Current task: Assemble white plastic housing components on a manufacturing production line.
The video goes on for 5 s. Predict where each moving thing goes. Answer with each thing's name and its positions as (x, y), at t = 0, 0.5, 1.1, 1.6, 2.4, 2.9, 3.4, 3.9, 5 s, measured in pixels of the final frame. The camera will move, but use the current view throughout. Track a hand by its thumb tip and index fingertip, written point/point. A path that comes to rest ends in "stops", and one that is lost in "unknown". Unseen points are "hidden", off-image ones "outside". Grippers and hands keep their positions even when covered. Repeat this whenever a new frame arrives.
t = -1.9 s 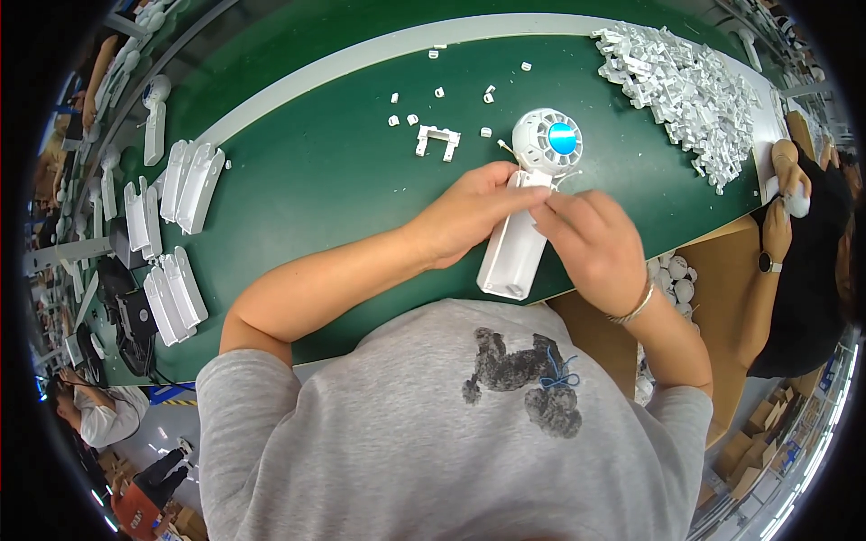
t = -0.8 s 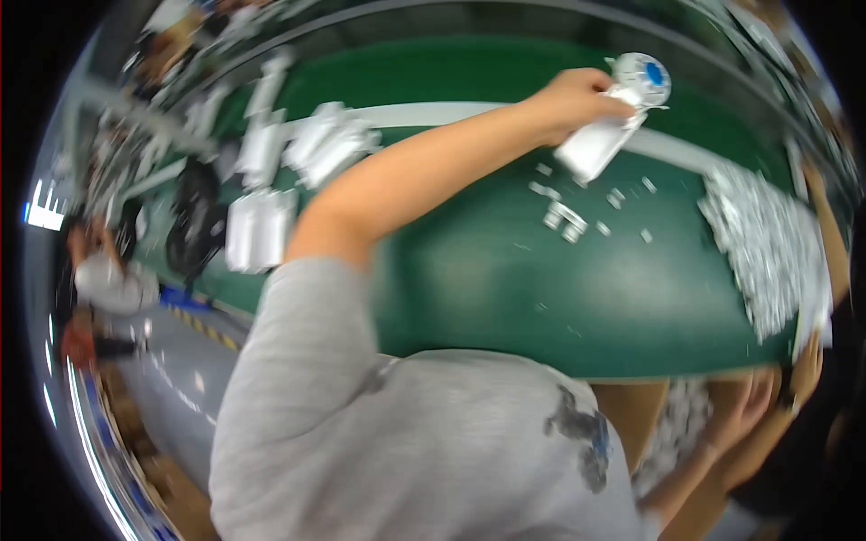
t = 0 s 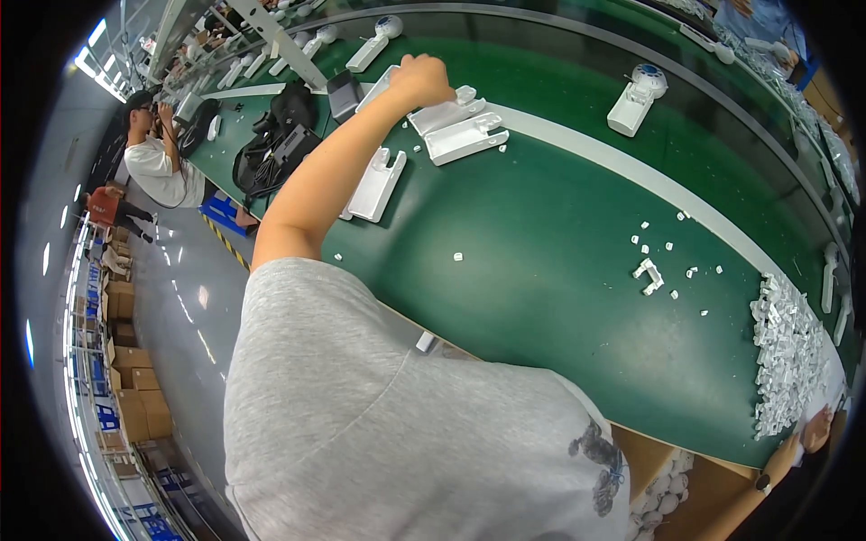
white plastic handle shell: (447, 111) (426, 79) (676, 288) (648, 356) (605, 391) (618, 365) (625, 361) (640, 359) (637, 369)
round white fan head with blue cap: hidden hidden (702, 404) (711, 416) (679, 394) (691, 345) (695, 328) stops
small white U-shaped bracket: hidden hidden hidden hidden hidden hidden (741, 346) (725, 367) (674, 343)
left hand: (449, 94)/(444, 84) (430, 76)/(422, 76) (681, 287)/(685, 283) (654, 366)/(672, 354) (659, 407)/(652, 398) (669, 358)/(662, 361) (678, 345)/(669, 351) (683, 342)/(675, 345) (676, 351)/(680, 350)
right hand: (798, 444)/(799, 439) (721, 477)/(733, 467) (685, 426)/(718, 396) (695, 442)/(740, 395) (673, 433)/(701, 368) (758, 318)/(765, 305) (748, 353)/(750, 337) (721, 382)/(739, 367) (658, 372)/(671, 351)

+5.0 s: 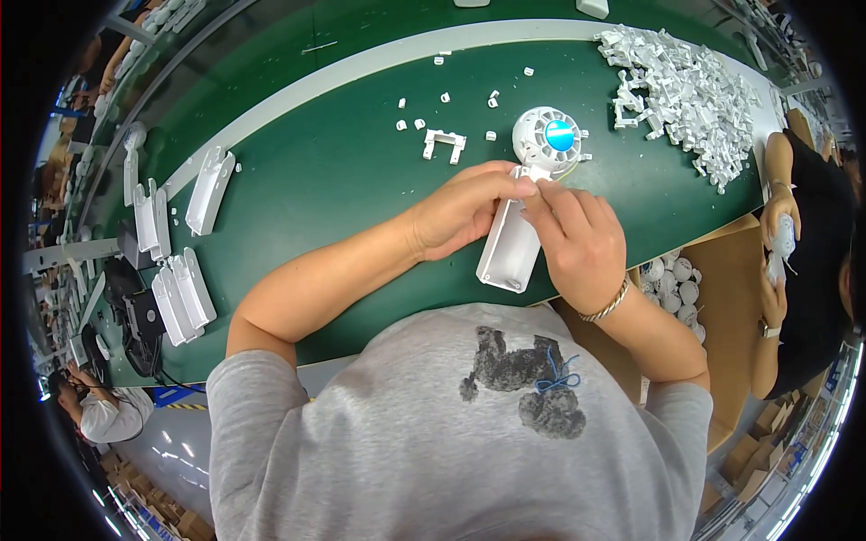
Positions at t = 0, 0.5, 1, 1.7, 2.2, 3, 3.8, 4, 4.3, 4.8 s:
white plastic handle shell: (514, 237) (508, 271) (504, 270) (210, 88) (157, 154) stops
round white fan head with blue cap: (547, 139) (575, 195) (575, 192) (200, 52) (156, 111) stops
white plastic handle shell: (157, 219) (157, 219) (157, 219) (157, 219) (159, 224) (289, 199) (280, 191) stops
white plastic handle shell: (210, 191) (210, 191) (210, 191) (210, 191) (210, 191) (210, 191) (205, 192) (214, 171) (404, 182) (504, 228)
round white fan head with blue cap: hidden hidden hidden (757, 254) (752, 256) (725, 283) (617, 186) (618, 191) (651, 202) (659, 249)
small white U-shaped bracket: (530, 181) (534, 228) hidden hidden hidden hidden hidden hidden hidden hidden
left hand: (534, 190)/(545, 182) (544, 252)/(549, 235) (535, 255)/(533, 228) (268, 28)/(257, 36) (153, 215)/(141, 218) (286, 186)/(280, 185) (210, 201)/(193, 185) (229, 188)/(215, 161) (421, 219)/(409, 158) (521, 266)/(529, 205)
right hand: (540, 220)/(533, 192) (559, 231)/(574, 153) (562, 226)/(578, 142) (674, 284)/(686, 273) (652, 298)/(663, 290) (727, 289)/(731, 265) (611, 218)/(627, 175) (612, 223)/(626, 173) (643, 216)/(659, 170) (692, 232)/(635, 193)

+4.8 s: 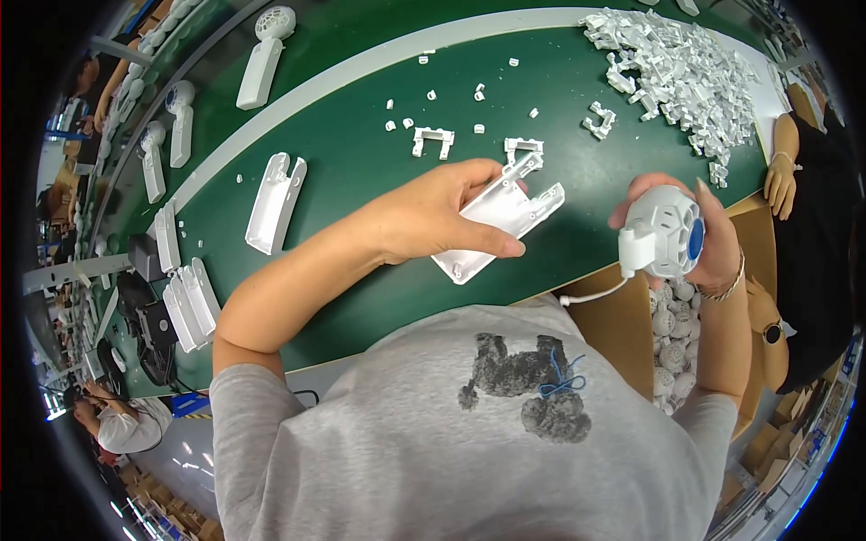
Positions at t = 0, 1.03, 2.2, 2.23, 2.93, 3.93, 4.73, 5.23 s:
white plastic handle shell: (498, 220) (495, 276) (507, 250) (505, 250) (540, 229) (543, 229) (523, 239) (516, 246)
round white fan head with blue cap: (664, 231) (573, 202) (549, 149) (550, 151) (571, 135) (571, 136) (557, 143) (556, 152)
small white U-shaped bracket: (599, 120) (599, 120) (599, 120) (599, 120) (633, 164) (642, 164) (544, 185) (539, 203)
left hand: (518, 259)/(525, 196) (556, 248)/(547, 253) (530, 202)/(540, 208) (529, 198)/(540, 205) (560, 173)/(562, 186) (565, 173)/(565, 184) (534, 161)/(554, 184) (554, 218)/(556, 212)
right hand: (697, 208)/(634, 175) (580, 228)/(548, 179) (584, 205)/(577, 180) (589, 198)/(583, 172) (628, 188)/(635, 151) (647, 187)/(645, 159) (568, 229)/(548, 191) (611, 207)/(624, 164)

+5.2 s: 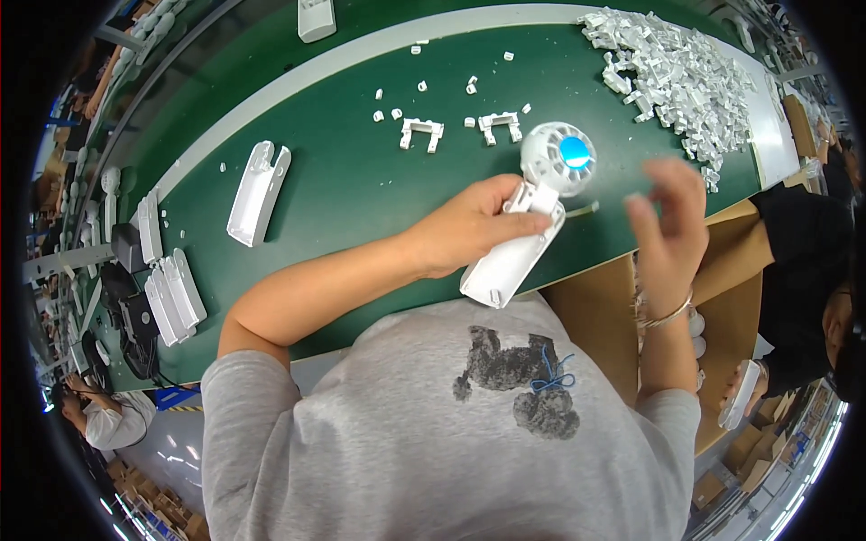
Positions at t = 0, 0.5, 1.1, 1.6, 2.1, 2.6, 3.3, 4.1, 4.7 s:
white plastic handle shell: (513, 250) (514, 281) outside outside stops
round white fan head with blue cap: (559, 158) (580, 211) outside outside stops
white plastic handle shell: (185, 288) (185, 288) (185, 288) (185, 288) (185, 283) (274, 218) (473, 217) stops
round white fan head with blue cap: hidden hidden hidden hidden hidden (749, 260) (671, 236) (635, 239) (643, 214)
left hand: (550, 222)/(551, 215) (545, 277)/(542, 247) outside (439, 4)/outside (205, 295)/(195, 305) (274, 272)/(259, 275) (448, 264)/(448, 242) (532, 285)/(584, 192) (483, 237)/(470, 191)
right hand: (608, 214)/(625, 173) (553, 245)/(596, 169) (707, 274)/(721, 267) (639, 218)/(647, 200) (621, 215)/(625, 193) (638, 282)/(647, 261) (684, 270)/(673, 178) (611, 260)/(654, 216) (631, 246)/(650, 180)

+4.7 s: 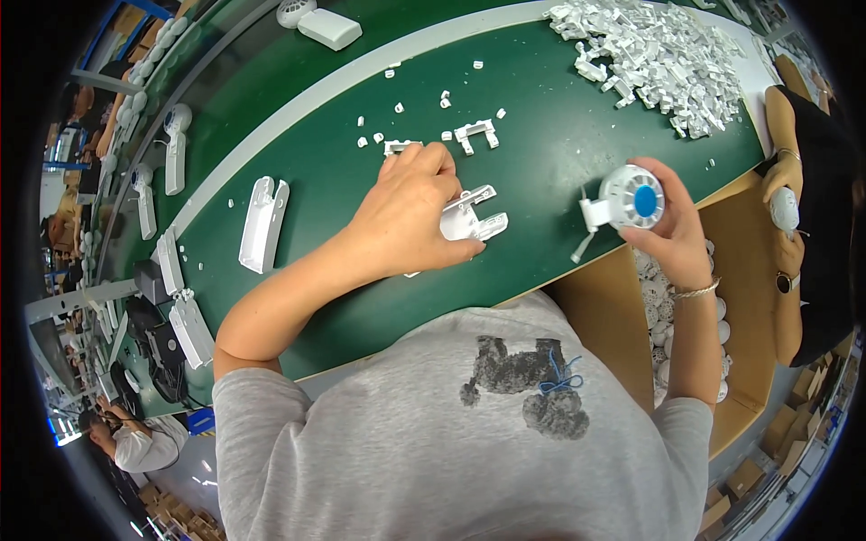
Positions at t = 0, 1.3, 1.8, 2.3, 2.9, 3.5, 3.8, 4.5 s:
white plastic handle shell: (457, 223) (477, 259) (493, 243) (506, 241) (495, 241) (490, 270) (482, 283) (333, 35)
round white fan head with blue cap: (632, 199) (540, 156) (535, 134) (523, 138) (513, 138) (539, 192) (519, 240) (306, 2)
small white U-shaped bracket: hidden hidden (594, 71) (563, 189) (522, 186) hidden hidden hidden
left hand: (468, 245)/(451, 202) (524, 206)/(530, 211) (519, 190)/(530, 192) (533, 190)/(540, 194) (510, 186)/(532, 191) (537, 252)/(545, 222) (538, 268)/(549, 233) (327, 9)/(325, 12)
right hand: (623, 234)/(636, 162) (532, 274)/(527, 237) (603, 96)/(604, 75) (587, 203)/(577, 169) (542, 228)/(522, 199) (538, 245)/(583, 145) (543, 264)/(599, 178) (752, 156)/(754, 151)

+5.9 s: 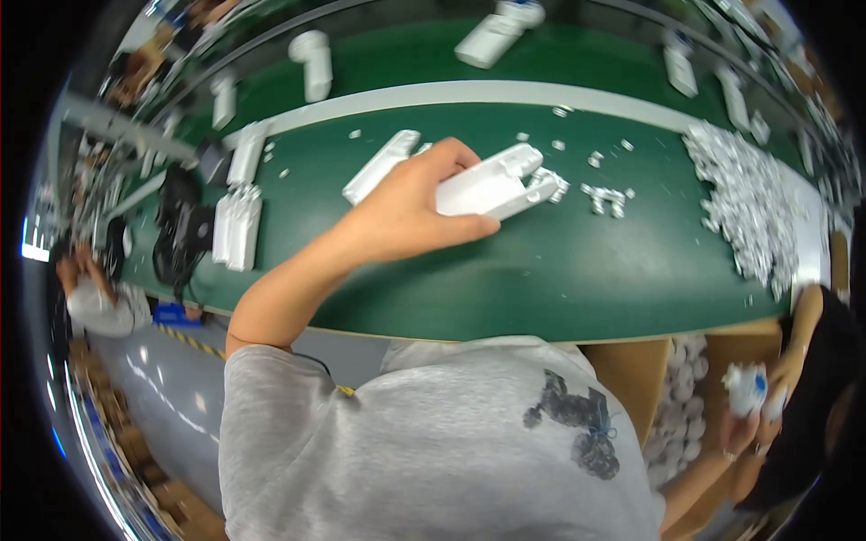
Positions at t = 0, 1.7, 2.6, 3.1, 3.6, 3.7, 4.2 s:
white plastic handle shell: (490, 185) (463, 226) stops
white plastic handle shell: (246, 154) (256, 150) (550, 220) (584, 266) (578, 300) (575, 317) (602, 327)
round white fan head with blue cap: (746, 388) (696, 250) (695, 238) (681, 241) (664, 252) (656, 260) (635, 248)
left hand: (481, 227)/(467, 178) (264, 160)/(243, 156) (552, 266)/(547, 217) (578, 314)/(581, 257) (594, 328)/(597, 281) (615, 307)/(613, 296) (607, 271)/(592, 274)
right hand: (750, 409)/(752, 364) (692, 259)/(711, 228) (723, 252)/(691, 211) (678, 247)/(674, 203) (653, 258)/(653, 215) (646, 276)/(645, 225) (624, 258)/(633, 222)

